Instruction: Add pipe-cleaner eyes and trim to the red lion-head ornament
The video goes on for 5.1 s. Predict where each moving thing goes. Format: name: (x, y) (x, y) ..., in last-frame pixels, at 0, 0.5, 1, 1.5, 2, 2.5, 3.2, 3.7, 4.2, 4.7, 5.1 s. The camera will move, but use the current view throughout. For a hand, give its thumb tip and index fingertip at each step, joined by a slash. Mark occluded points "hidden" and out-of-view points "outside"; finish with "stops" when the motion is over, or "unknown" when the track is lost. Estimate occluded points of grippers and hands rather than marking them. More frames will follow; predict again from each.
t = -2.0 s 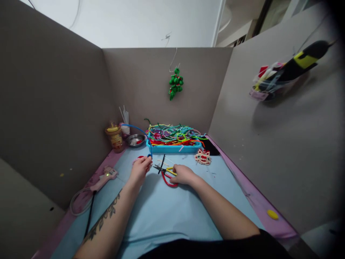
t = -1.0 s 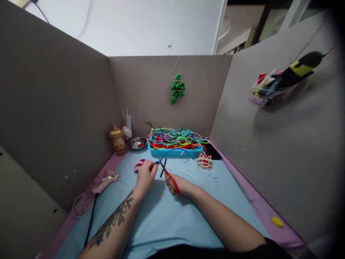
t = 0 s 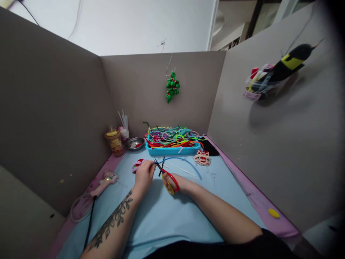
red and yellow scissors: (167, 178) (172, 170) (172, 174) stops
blue pipe cleaner: (181, 159) (166, 171) hidden hidden hidden hidden hidden hidden hidden hidden hidden
blue and black coiled eye: (155, 163) (155, 163) (164, 169) stops
left hand: (156, 165)/(157, 167) (158, 163)/(155, 170) (165, 170)/(161, 175) (167, 173)/(162, 178) (167, 173)/(163, 179) (166, 172)/(162, 177) (166, 171)/(161, 177) (166, 174)/(164, 179) (166, 173)/(167, 166) (165, 172)/(167, 169) (165, 173)/(167, 166)
right hand: (164, 172)/(166, 187) (170, 173)/(175, 173) (166, 171)/(163, 168) (167, 171)/(165, 171) (166, 171)/(165, 171) (167, 170)/(164, 168) (167, 170)/(164, 168) (166, 170)/(169, 173) unknown

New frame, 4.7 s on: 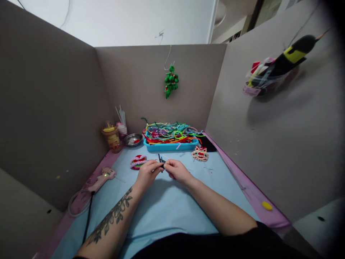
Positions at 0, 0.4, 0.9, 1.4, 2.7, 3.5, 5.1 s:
blue and black coiled eye: (163, 165) (163, 164) (163, 165) (162, 164) (163, 163) (162, 163) (148, 179)
red lion-head ornament: (139, 162) (139, 162) (139, 162) (139, 162) (139, 162) (139, 162) (146, 164)
left hand: (163, 168)/(165, 165) (163, 169)/(164, 162) (161, 166)/(164, 161) (162, 168)/(164, 161) (162, 167)/(161, 162) (159, 163)/(158, 166) (139, 155)/(139, 158)
right hand: (164, 165)/(166, 169) (164, 164)/(167, 168) (165, 163)/(166, 167) (164, 165)/(166, 169) (165, 164)/(167, 168) (163, 164)/(166, 166) (150, 178)/(151, 179)

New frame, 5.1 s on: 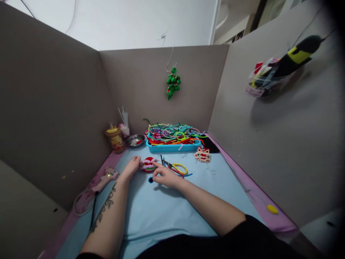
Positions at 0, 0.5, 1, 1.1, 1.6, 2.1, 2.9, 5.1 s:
blue and black coiled eye: (151, 180) (156, 173) (161, 164) (162, 164) (163, 164) (160, 161) (155, 157) (155, 155)
red lion-head ornament: (149, 165) (151, 163) (158, 161) (158, 161) (159, 162) (158, 160) (158, 157) (160, 157)
left hand: (141, 155)/(142, 159) (153, 163)/(148, 155) (161, 168)/(155, 153) (162, 168)/(155, 153) (163, 168)/(156, 155) (162, 166)/(153, 154) (153, 162)/(153, 152) (163, 166)/(155, 150)
right hand: (153, 179)/(154, 180) (159, 172)/(159, 173) (165, 164)/(164, 166) (165, 163)/(164, 166) (167, 163)/(166, 163) (165, 172)/(157, 163) (173, 162)/(173, 154) (168, 163)/(169, 162)

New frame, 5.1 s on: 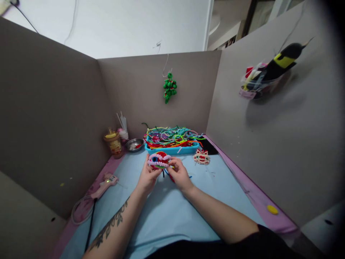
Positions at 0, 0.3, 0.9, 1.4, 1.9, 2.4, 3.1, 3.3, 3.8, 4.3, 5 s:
red and yellow scissors: (172, 170) (172, 170) (172, 170) (170, 171) (174, 166) (186, 169) stops
blue and black coiled eye: (154, 159) (150, 158) (134, 162) stops
red lion-head ornament: (159, 160) (153, 159) (139, 164) stops
left hand: (162, 169)/(154, 154) (159, 166)/(154, 155) (142, 164)/(139, 162) (160, 172)/(166, 170) (162, 174)/(164, 176) (164, 170)/(166, 170) (165, 172)/(167, 173) (166, 172)/(167, 172) (166, 171)/(168, 172) (164, 171)/(165, 173) (167, 171)/(169, 172)
right hand: (167, 167)/(168, 166) (168, 167)/(170, 161) (171, 165)/(171, 162) (174, 170)/(172, 170) (176, 168)/(178, 164) (171, 167)/(168, 167) (170, 168)/(169, 171) (170, 167)/(171, 168) (168, 166)/(169, 167) (169, 169)/(167, 170) (167, 166)/(168, 168)

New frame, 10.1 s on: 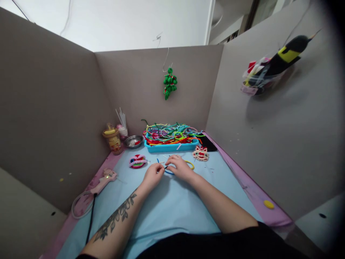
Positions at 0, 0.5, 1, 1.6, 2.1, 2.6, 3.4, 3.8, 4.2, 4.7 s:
red and yellow scissors: (187, 165) (187, 165) (187, 165) (187, 165) (187, 165) (187, 165) (179, 164) (176, 160) (164, 173) (166, 174)
black pipe cleaner: (165, 168) (166, 165) (162, 164) (161, 164) (162, 167) (164, 167) (164, 168) (157, 156) (149, 151) (156, 154)
left hand: (164, 169)/(163, 173) (165, 167)/(165, 170) (163, 164)/(162, 166) (161, 162)/(161, 163) (160, 166)/(159, 169) (162, 167)/(162, 168) (161, 167)/(160, 171) (154, 159)/(153, 161) (147, 155)/(147, 158) (152, 158)/(152, 160)
right hand: (168, 167)/(165, 166) (167, 164)/(169, 166) (164, 164)/(162, 161) (162, 171)/(163, 172) (168, 169)/(167, 171) (169, 168)/(168, 171) (182, 166)/(182, 162) (177, 164)/(178, 161) (160, 175)/(164, 176) (161, 169)/(163, 177)

